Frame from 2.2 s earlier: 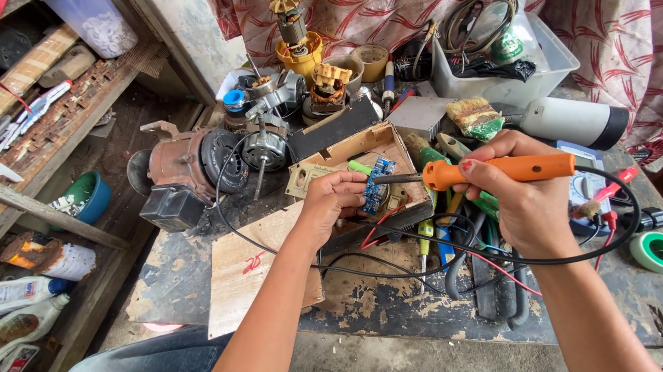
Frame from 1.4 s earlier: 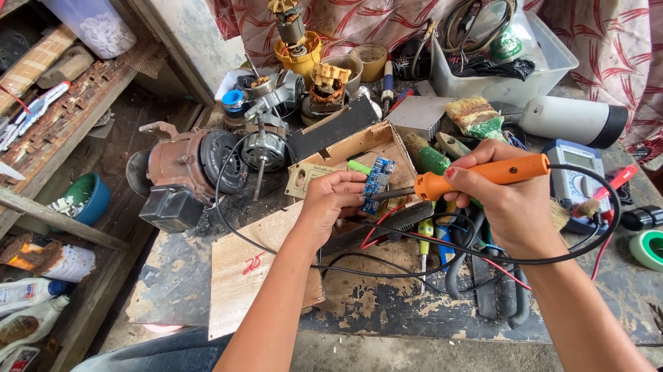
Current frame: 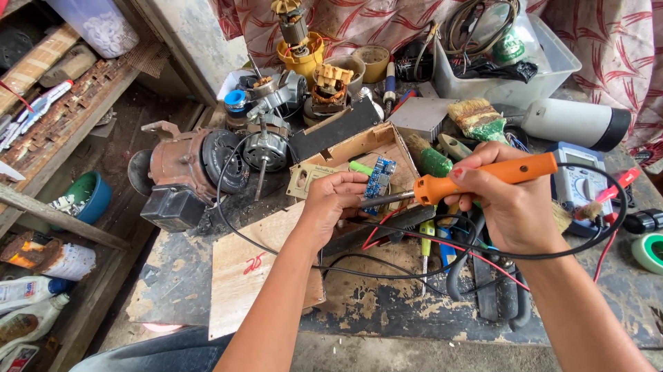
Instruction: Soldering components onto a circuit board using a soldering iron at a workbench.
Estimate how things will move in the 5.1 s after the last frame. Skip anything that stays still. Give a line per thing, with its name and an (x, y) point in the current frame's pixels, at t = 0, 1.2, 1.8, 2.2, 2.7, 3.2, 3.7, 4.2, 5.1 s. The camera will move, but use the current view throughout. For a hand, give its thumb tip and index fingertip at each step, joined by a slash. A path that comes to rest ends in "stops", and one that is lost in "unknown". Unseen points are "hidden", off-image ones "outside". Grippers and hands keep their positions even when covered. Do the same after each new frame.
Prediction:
orange soldering iron: (468, 180) (468, 181) (465, 182) (459, 184) (463, 182) (467, 179) (469, 178) (474, 175) (479, 172)
right hand: (454, 170)/(463, 174) (455, 172)/(462, 174) (450, 174)/(457, 177) (448, 178)/(453, 180) (454, 174)/(458, 177) (455, 167)/(464, 172) (456, 170)/(463, 173) (466, 164)/(473, 166) (475, 161)/(483, 162)

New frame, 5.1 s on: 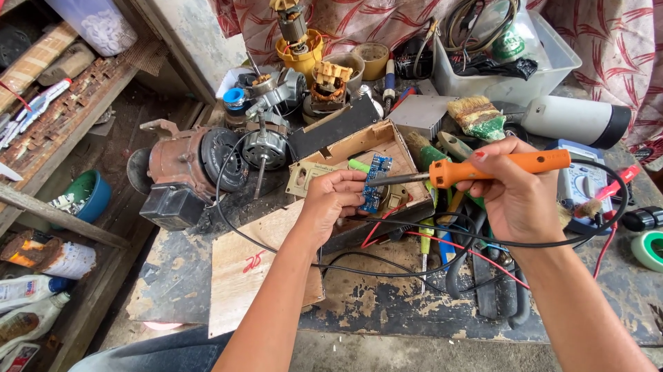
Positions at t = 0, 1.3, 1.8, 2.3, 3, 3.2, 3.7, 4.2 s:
orange soldering iron: (480, 169) (463, 178) (484, 165) (479, 173) (504, 186) (508, 193) stops
small blue circuit board: (375, 183) (366, 174) (346, 171) (367, 180) (361, 161) (361, 165) (361, 166) hidden
beige faceplate with holes: (307, 178) (307, 178) (307, 178) (307, 178) (307, 178) (307, 178) (360, 196) (343, 198)
left hand: (363, 201)/(368, 180) (350, 189)/(362, 164) (339, 182)/(347, 168) (362, 185)/(371, 173) (348, 165)/(349, 155) (347, 162)/(354, 150) (338, 182)/(338, 144) (338, 209)/(319, 169)
right hand: (476, 159)/(484, 160) (439, 185)/(436, 176) (460, 184)/(464, 166) (518, 196)/(451, 172) (558, 215)/(488, 167) (584, 205)/(514, 152) (398, 169)/(372, 141) (381, 161)/(354, 146)

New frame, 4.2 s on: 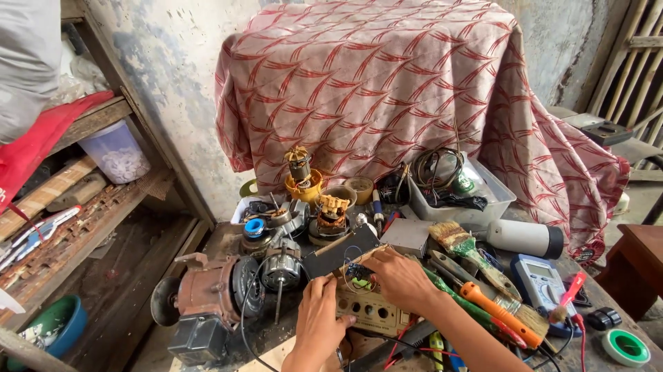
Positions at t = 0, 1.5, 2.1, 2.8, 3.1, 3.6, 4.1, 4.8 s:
red multimeter probe: hidden (401, 294) (401, 294) (401, 294) (401, 294) (401, 294) (401, 294) (379, 291)
left hand: (354, 319)/(333, 282) (326, 311)/(334, 309) (327, 311)/(334, 309) (327, 310)/(336, 307) (327, 308)/(338, 308) (333, 278)/(335, 279) (343, 283)/(341, 276) (326, 277)/(329, 280)
right hand: (388, 273)/(363, 260) (364, 275)/(364, 270) (368, 275)/(363, 271) (374, 274)/(375, 273) (379, 274)/(369, 273) (371, 270)/(373, 270) (370, 266)/(374, 269) (385, 292)/(386, 283)

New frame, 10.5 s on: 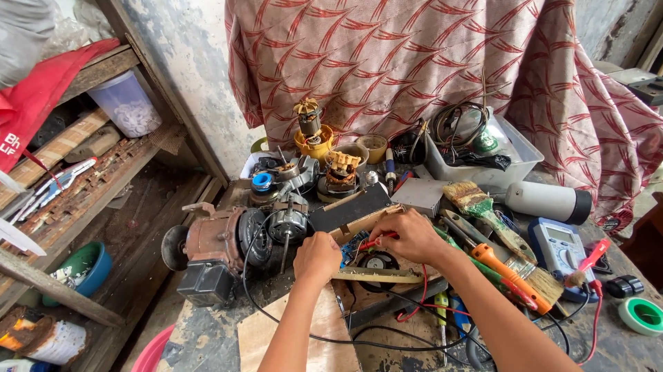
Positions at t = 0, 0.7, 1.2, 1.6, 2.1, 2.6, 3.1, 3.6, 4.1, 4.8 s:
small blue circuit board: (352, 247) (352, 247) (352, 247) (352, 246) (352, 246) (352, 247) (338, 250) hidden hidden hidden
red multimeter probe: (380, 239) (380, 237) (380, 236) (381, 241) (381, 238) (380, 237) (377, 238) (386, 234) (438, 186) (512, 170)
left hand: (332, 252)/(337, 257) (332, 252)/(336, 257) (332, 252)/(336, 257) (332, 252)/(336, 257) (333, 253)/(336, 257) (332, 253)/(336, 257) (313, 239)/(317, 230) (389, 304)/(392, 289) (384, 291)/(387, 282) (470, 339)/(482, 327)
right hand: (377, 241)/(371, 244) (375, 238)/(372, 239) (376, 238)/(372, 240) (378, 244)/(374, 245) (378, 239)/(374, 241) (378, 240)/(374, 242) (377, 240)/(377, 241) (384, 235)/(380, 234) (435, 197)/(434, 214) (506, 162)/(497, 184)

